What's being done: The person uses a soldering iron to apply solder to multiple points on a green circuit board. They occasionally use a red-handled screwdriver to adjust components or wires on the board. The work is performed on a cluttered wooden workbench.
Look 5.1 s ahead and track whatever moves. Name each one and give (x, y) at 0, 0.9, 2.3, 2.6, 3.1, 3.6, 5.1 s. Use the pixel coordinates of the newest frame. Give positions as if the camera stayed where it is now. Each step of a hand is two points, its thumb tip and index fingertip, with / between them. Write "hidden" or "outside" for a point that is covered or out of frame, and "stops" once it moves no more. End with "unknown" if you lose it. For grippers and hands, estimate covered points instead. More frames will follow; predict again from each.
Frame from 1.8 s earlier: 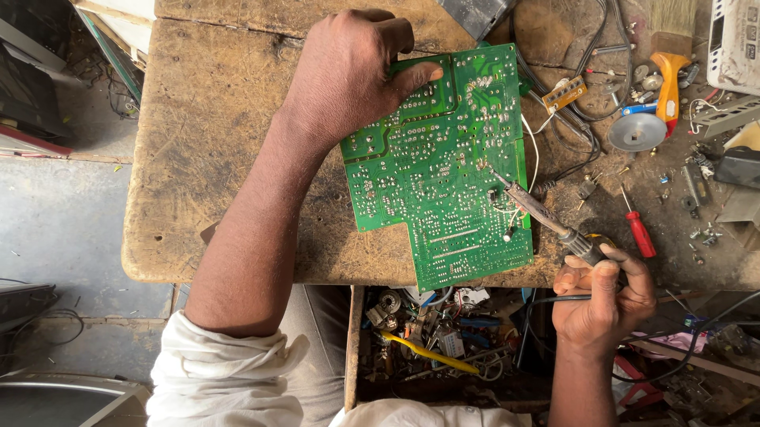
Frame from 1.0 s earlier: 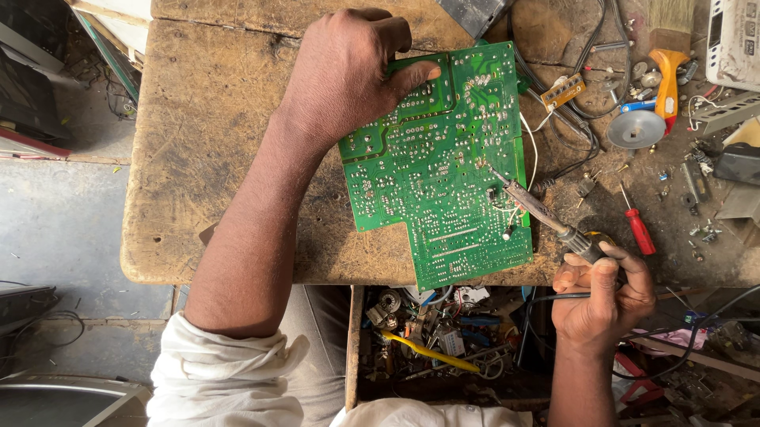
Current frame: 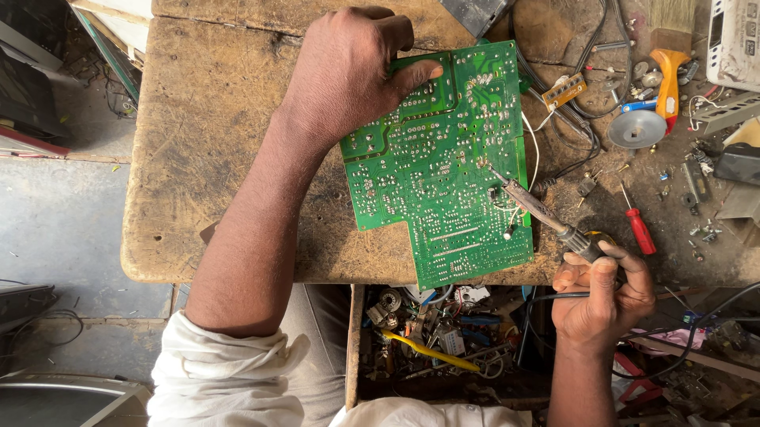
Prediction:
green circuit board: (445, 163) (448, 170) (441, 189) (440, 194) (438, 197) (437, 204) (433, 209)
soldering iron: (560, 229) (554, 236) (531, 244) (531, 248) (530, 250) (534, 258) (525, 263)
left hand: (437, 74)/(397, 52) (445, 78)/(406, 56) (436, 100)/(400, 73) (434, 107)/(398, 79) (432, 109)/(394, 87) (432, 114)/(391, 93) (427, 121)/(386, 100)
right hand: (606, 259)/(598, 254) (602, 266)/(598, 258) (577, 274)/(574, 266) (576, 278)/(574, 269) (575, 281)/(574, 271) (581, 288)/(576, 280) (571, 294)/(569, 285)

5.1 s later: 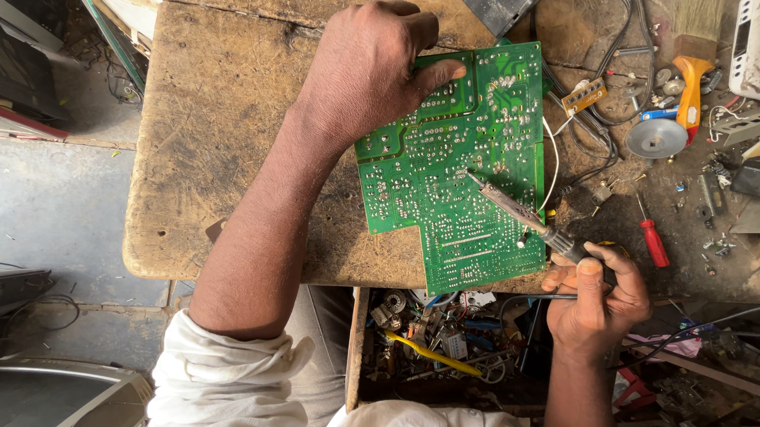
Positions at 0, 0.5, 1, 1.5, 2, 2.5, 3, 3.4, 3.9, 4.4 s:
left hand: (460, 74)/(419, 51) (457, 74)/(418, 49) (456, 73)/(416, 49) (454, 72)/(414, 48) (450, 71)/(408, 50) (450, 71)/(408, 47) (448, 69)/(408, 46) stops

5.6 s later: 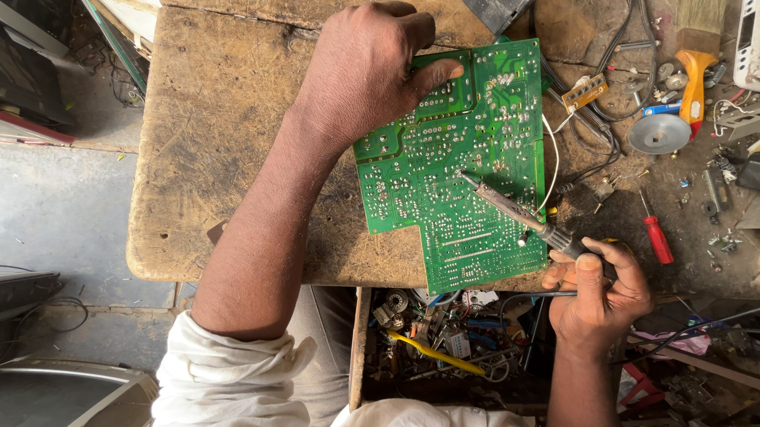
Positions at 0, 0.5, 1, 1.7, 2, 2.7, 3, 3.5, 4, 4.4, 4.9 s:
green circuit board: (458, 165) (459, 161) (458, 159) (460, 156) (458, 156) (459, 152) stops
soldering iron: (540, 229) (541, 225) (540, 223) (542, 220) (545, 219) (538, 215) (538, 213) (549, 210) (544, 210) (550, 209) (540, 210)
left hand: (458, 73)/(414, 52) (457, 69)/(418, 45) (457, 67)/(419, 40) (457, 65)/(420, 39) (457, 65)/(419, 37) (456, 63)/(420, 37) (457, 60)/(421, 35) (459, 56)/(423, 29) stops
right hand: (586, 257)/(582, 251) (585, 254)/(583, 248) (585, 251)/(582, 245) (587, 250)/(584, 244) (592, 248)/(585, 243) (585, 245)/(581, 238) (585, 244)/(582, 237) (597, 241)/(592, 235) (591, 241)/(589, 236) (597, 241)/(592, 236) (588, 240)/(585, 234)

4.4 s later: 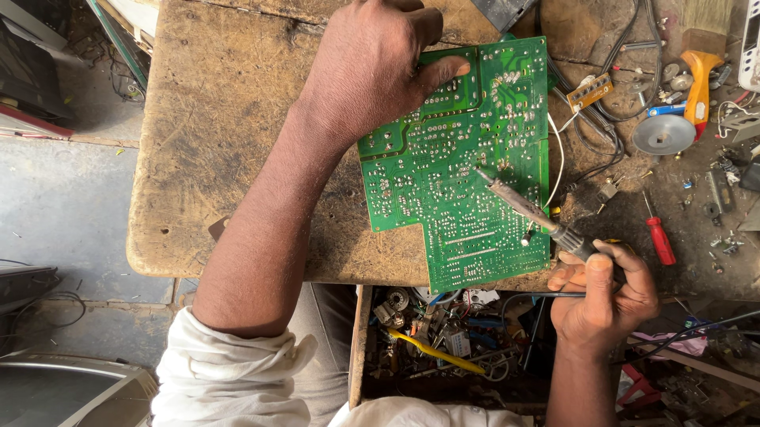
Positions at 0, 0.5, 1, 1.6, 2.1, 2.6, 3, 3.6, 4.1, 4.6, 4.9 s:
green circuit board: (463, 163) (462, 163) (462, 164) (462, 168) (451, 159) (445, 151) (462, 164) (464, 169) (447, 187) (503, 189) (499, 188)
soldering iron: (553, 228) (544, 228) (554, 230) (602, 231) (721, 299) outside outside outside stops
left hand: (461, 72)/(425, 44) (462, 72)/(426, 44) (461, 72)/(423, 46) (457, 70)/(423, 44) (426, 62)/(393, 51) (412, 46)/(387, 37) (452, 47)/(415, 38) (450, 54)/(420, 41) (439, 51)/(415, 41) (428, 138)/(394, 146) (433, 73)/(425, 67)
right hand: (600, 258)/(594, 252) (591, 256)/(587, 250) (603, 262)/(597, 255) (647, 265)/(635, 258) outside outside (742, 305)/outside (485, 293)/(538, 254) (495, 308)/(518, 285) (634, 153)/(649, 125) (521, 251)/(579, 206)

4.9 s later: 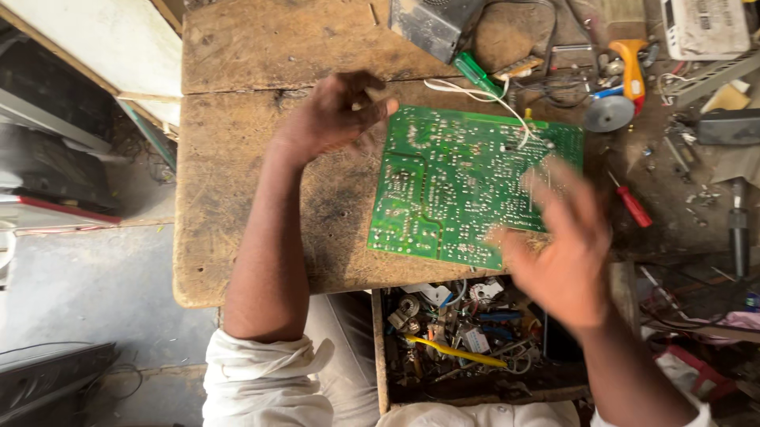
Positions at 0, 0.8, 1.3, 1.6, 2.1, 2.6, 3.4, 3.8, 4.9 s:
green circuit board: (470, 184) (467, 193) (460, 198) (459, 200) (463, 200) (459, 202) (458, 206) (474, 206) (479, 201)
red-handled screwdriver: (629, 200) (629, 200) (625, 207) (659, 220) (648, 255) (617, 261) (622, 263) (649, 261) (473, 243)
left hand: (392, 105)/(389, 102) (403, 166)/(404, 162) (418, 170)/(415, 164) (431, 153)/(415, 162) (430, 153)/(422, 155) (430, 159)/(420, 158) (426, 162)/(417, 159) (447, 153)/(431, 157) (454, 156)/(437, 155)
right hand: (498, 231)/(530, 182) (556, 269)/(525, 250) (624, 222)/(642, 212) (652, 230)/(674, 219) (632, 253)/(668, 246) (608, 253)/(627, 255) (610, 257)/(625, 255) (630, 255)/(655, 261) (468, 247)/(474, 236)

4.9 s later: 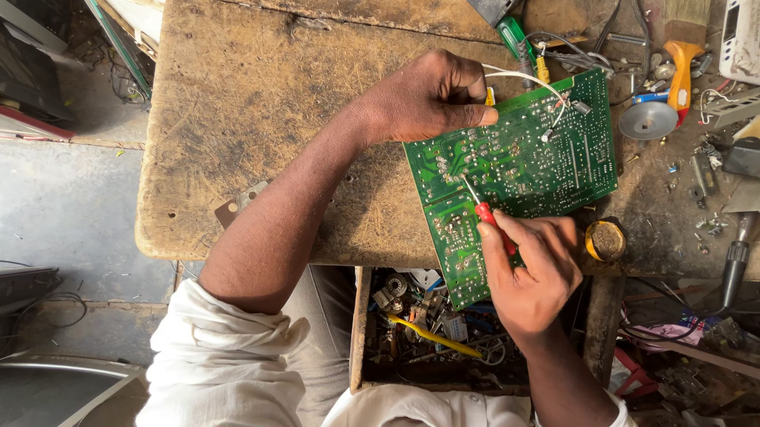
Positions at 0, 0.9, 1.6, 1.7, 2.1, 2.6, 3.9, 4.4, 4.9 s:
green circuit board: (508, 176) (511, 173) (510, 176) (508, 175) (509, 175) (509, 175) (491, 193) (506, 191) (508, 191)
soldering iron: (739, 249) (739, 249) (739, 249) (739, 249) (739, 249) (739, 249) (739, 249) outside (636, 282)
red-handled screwdriver: (488, 218) (467, 207) (487, 210) (494, 211) (492, 197) (492, 197) (668, 219) stops
left hand: (494, 120)/(473, 117) (496, 121)/(463, 117) (496, 123)/(470, 117) (497, 123)/(472, 119) (495, 123)/(469, 116) (495, 122)/(470, 116) (467, 134)/(457, 122) (491, 129)/(466, 124) (495, 130)/(471, 126)
right hand: (489, 221)/(500, 211) (468, 209)/(476, 199) (485, 216)/(496, 203) (491, 217)/(503, 201) (496, 204)/(505, 190) (501, 203)/(505, 192) (733, 295)/outside outside (691, 309)/(686, 297)

